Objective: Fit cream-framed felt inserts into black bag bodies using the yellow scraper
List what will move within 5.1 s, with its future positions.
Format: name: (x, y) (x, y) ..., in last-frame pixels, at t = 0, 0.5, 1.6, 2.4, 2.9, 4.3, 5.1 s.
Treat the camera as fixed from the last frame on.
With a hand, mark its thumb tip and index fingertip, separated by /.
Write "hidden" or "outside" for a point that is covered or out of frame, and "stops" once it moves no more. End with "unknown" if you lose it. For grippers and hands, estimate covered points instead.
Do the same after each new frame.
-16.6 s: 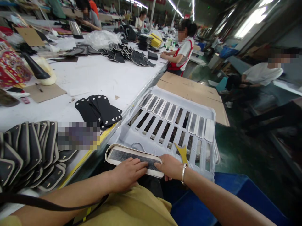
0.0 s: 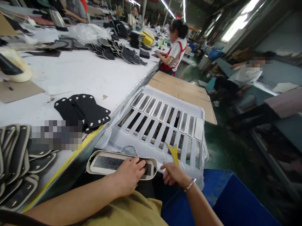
cream-framed felt insert: (120, 164) (119, 165) (121, 164) (126, 165) (126, 165) stops
black bag body: (143, 187) (140, 188) (132, 189) (123, 183) stops
left hand: (140, 184)/(146, 168) (138, 181)/(147, 168) (139, 176)/(143, 169) (93, 165)/(98, 160) (92, 161)/(88, 164) (93, 160)/(85, 166) (93, 158)/(89, 162)
right hand: (159, 163)/(157, 171) (153, 169)/(148, 172) (147, 166)/(146, 171) stops

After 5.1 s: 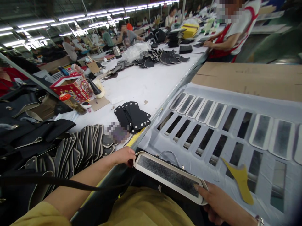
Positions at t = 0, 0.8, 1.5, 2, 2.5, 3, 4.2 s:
left hand: (137, 159)/(134, 162) (136, 163)/(133, 164) (135, 162)/(131, 165) (136, 161)/(133, 163) (136, 162)/(131, 168) (136, 162)/(132, 164) (139, 158)/(136, 161)

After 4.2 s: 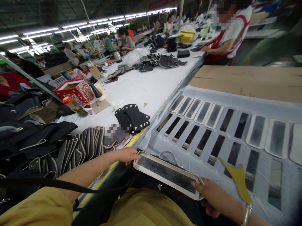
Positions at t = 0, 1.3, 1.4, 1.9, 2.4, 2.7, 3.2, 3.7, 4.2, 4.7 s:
black bag body: (164, 191) (164, 191) (164, 191) (164, 192) (164, 191) (165, 191) (164, 191) (163, 192) (137, 177) (137, 177)
left hand: (139, 157)/(135, 160) (137, 158)/(132, 162) (137, 158)/(133, 163) (136, 161)/(134, 162) (135, 160)/(134, 162) (135, 160)/(133, 162) (135, 160)/(133, 162) (134, 161)/(133, 162) (134, 161)/(132, 164) (133, 162)/(130, 164)
right hand: (193, 181)/(192, 188) (192, 180)/(192, 188) (192, 180)/(192, 188) (193, 180)/(191, 187) (192, 180)/(192, 187) (192, 181)/(192, 188) (191, 181)/(192, 186) (200, 172)/(203, 169) (142, 167)/(139, 161) (142, 167)/(139, 161)

